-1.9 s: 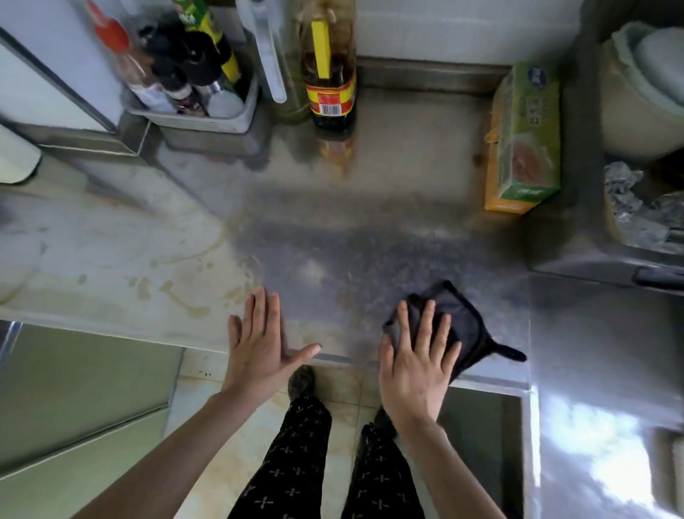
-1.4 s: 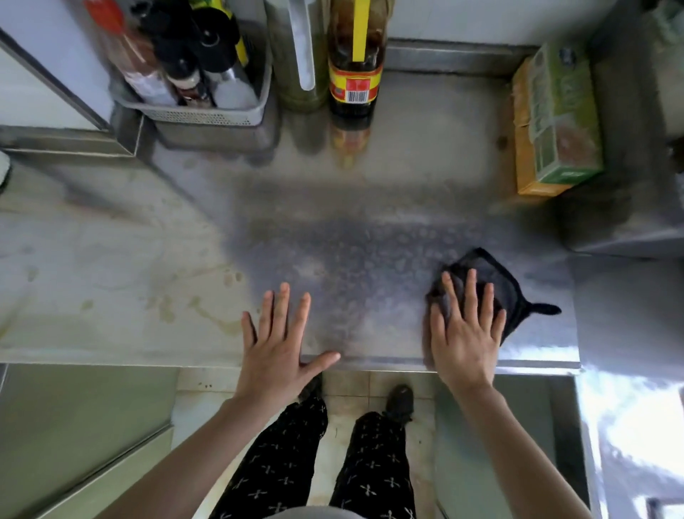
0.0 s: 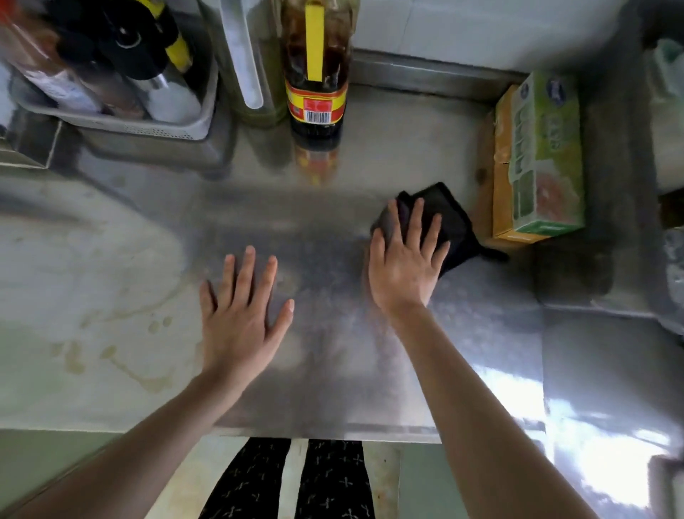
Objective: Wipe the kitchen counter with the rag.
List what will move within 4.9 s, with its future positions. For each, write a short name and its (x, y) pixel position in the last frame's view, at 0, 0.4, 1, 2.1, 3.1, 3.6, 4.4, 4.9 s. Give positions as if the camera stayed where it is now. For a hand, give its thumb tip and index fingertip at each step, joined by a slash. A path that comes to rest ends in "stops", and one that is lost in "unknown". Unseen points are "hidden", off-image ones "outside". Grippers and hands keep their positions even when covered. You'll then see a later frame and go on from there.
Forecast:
dark gray rag with hanging loop: (427, 229) (425, 179) (422, 143) (349, 211) (262, 384) (178, 394) (156, 301) (234, 247)
left hand: (287, 302)/(270, 264) (289, 298)/(267, 265) (290, 294)/(269, 262) (289, 300)/(270, 260) (181, 378)/(176, 331) (92, 398)/(83, 349) (204, 321)/(196, 282) (270, 276)/(273, 242)
right hand: (378, 233)/(392, 202) (387, 205)/(388, 177) (388, 167)/(387, 140) (322, 253)/(313, 221) (223, 429)/(218, 379) (103, 423)/(138, 369) (273, 293)/(279, 255) (295, 285)/(324, 250)

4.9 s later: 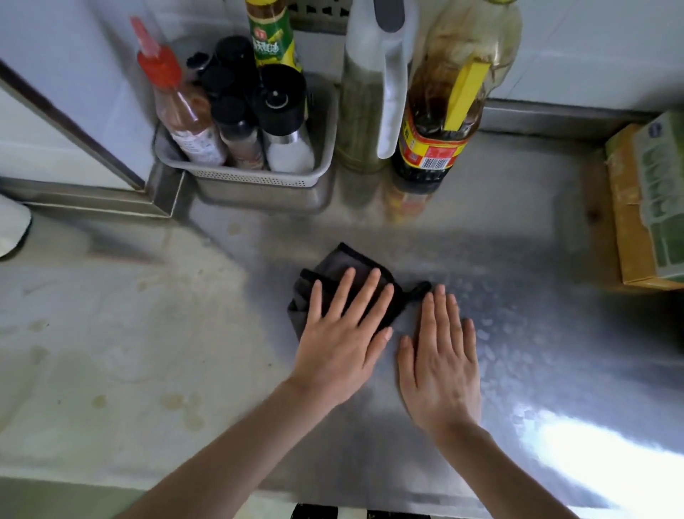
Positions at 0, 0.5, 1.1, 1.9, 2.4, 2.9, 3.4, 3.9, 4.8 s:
dark gray rag with hanging loop: (344, 293) (346, 233) (363, 280) (442, 341) (440, 405) (420, 420) (311, 380) (318, 407) (292, 408)
left hand: (385, 325)/(382, 288) (383, 257)/(377, 226) (403, 306)/(393, 270) (489, 381)/(483, 338) (413, 413)/(414, 374) (400, 383)/(398, 365) (260, 412)/(263, 364) (243, 366)/(243, 335) (104, 393)/(112, 354)
right hand: (409, 335)/(435, 297) (407, 336)/(430, 300) (438, 330)/(444, 289) (562, 328)/(552, 303) (464, 399)/(482, 384) (457, 412)/(473, 420) (351, 432)/(363, 452) (332, 372)/(351, 344) (246, 416)/(275, 360)

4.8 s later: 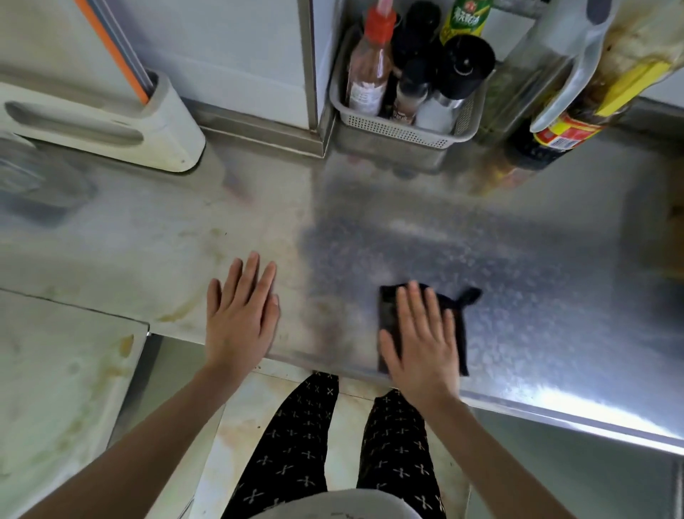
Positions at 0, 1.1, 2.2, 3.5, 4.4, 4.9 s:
dark gray rag with hanging loop: (422, 326) (338, 249) (320, 207) (225, 297) (274, 190) (241, 243)
left hand: (270, 295)/(269, 267) (267, 294)/(269, 266) (267, 293)/(268, 266) (138, 321)/(137, 285) (141, 320)/(140, 285) (119, 324)/(127, 290)
right hand: (384, 328)/(405, 290) (305, 265)/(301, 228) (287, 221)/(288, 188) (195, 317)/(203, 278) (241, 187)/(260, 157) (217, 260)/(224, 225)

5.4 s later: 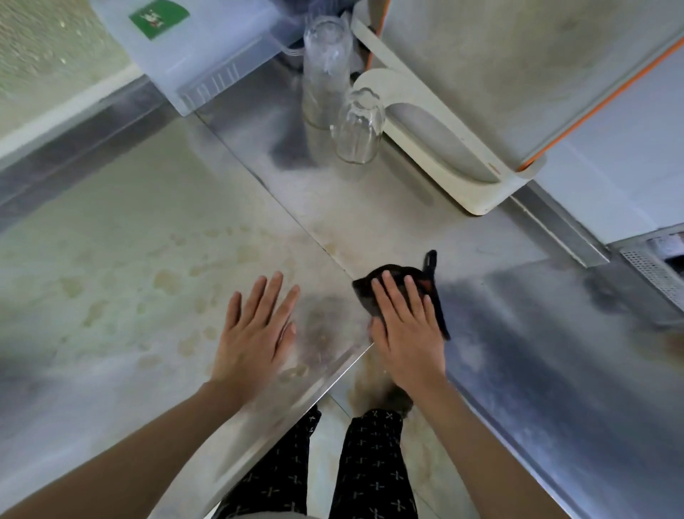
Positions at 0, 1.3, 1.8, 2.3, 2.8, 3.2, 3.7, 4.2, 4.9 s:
dark gray rag with hanging loop: (404, 302) (337, 211) (261, 135) (338, 222) (344, 243) (368, 275) (256, 382) (259, 367) (227, 310)
left hand: (289, 325)/(291, 291) (292, 324)/(294, 287) (292, 322)/(294, 286) (290, 317)/(293, 287) (287, 321)/(291, 284) (245, 370)/(233, 340) (161, 438)/(144, 405) stops
right hand: (379, 315)/(382, 281) (347, 251)/(334, 230) (267, 175)/(254, 153) (312, 238)/(301, 215) (309, 264)/(296, 236) (340, 299)/(366, 251) (235, 434)/(223, 387) (226, 399)/(244, 348) (196, 343)/(208, 295)

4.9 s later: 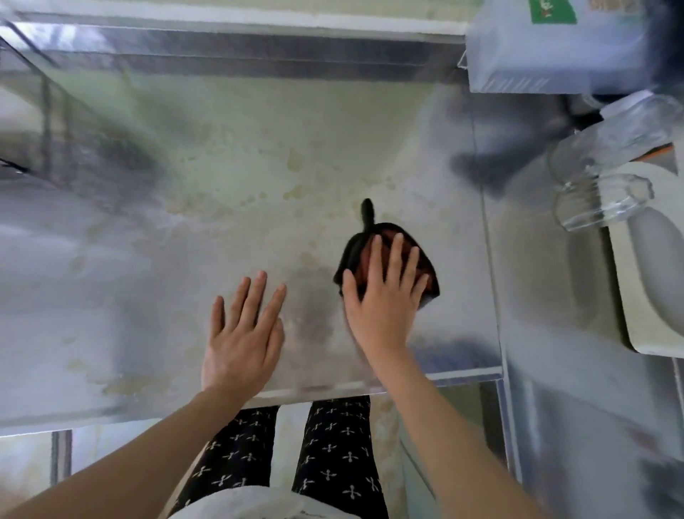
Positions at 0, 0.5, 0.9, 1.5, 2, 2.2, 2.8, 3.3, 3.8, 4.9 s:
dark gray rag with hanging loop: (387, 265) (451, 225) (304, 207) (327, 257) (407, 196) (297, 183) (337, 105) (349, 115) (222, 128) (168, 104)
left hand: (277, 322)/(278, 285) (276, 318)/(271, 283) (276, 319)/(272, 282) (271, 320)/(269, 283) (232, 214)/(222, 184) (232, 214)/(221, 182) (232, 217)/(221, 186) (232, 217)/(222, 188) (223, 208)/(220, 189) (87, 244)/(65, 211)
right hand: (348, 272)/(378, 242) (419, 233)/(443, 203) (272, 238)/(277, 195) (291, 278)/(310, 240) (375, 184)/(410, 168) (261, 201)/(278, 165) (301, 99)/(331, 74) (318, 127)/(339, 100) (192, 153)/(197, 119) (129, 109)/(158, 79)

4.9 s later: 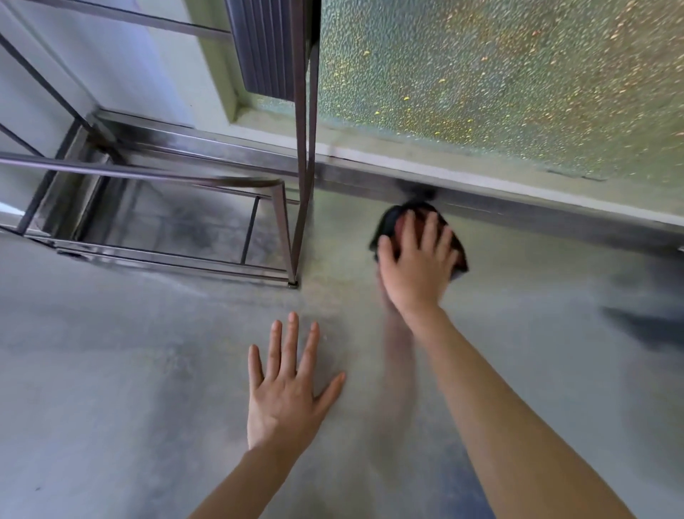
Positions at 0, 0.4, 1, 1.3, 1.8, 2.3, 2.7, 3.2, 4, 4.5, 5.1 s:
dark gray rag with hanging loop: (418, 242) (421, 262) (427, 341) (350, 382) (445, 446) (496, 462) outside outside (324, 484) (245, 469) (259, 423)
left hand: (338, 369)/(310, 324) (338, 370)/(308, 326) (311, 417)/(275, 346) (283, 443)/(267, 381) (290, 478)/(275, 407) outside/(319, 448) outside/(281, 488) outside/(214, 505) (146, 473)/(151, 414) (300, 498)/(287, 442) (317, 440)/(305, 388)
right hand: (385, 240)/(409, 216) (386, 273)/(402, 241) (389, 351)/(408, 317) (312, 402)/(329, 357) (402, 448)/(429, 410) (456, 473)/(473, 426) outside/(455, 510) outside/(461, 509) (284, 472)/(332, 441) (380, 436)/(392, 400) (363, 412)/(371, 372)

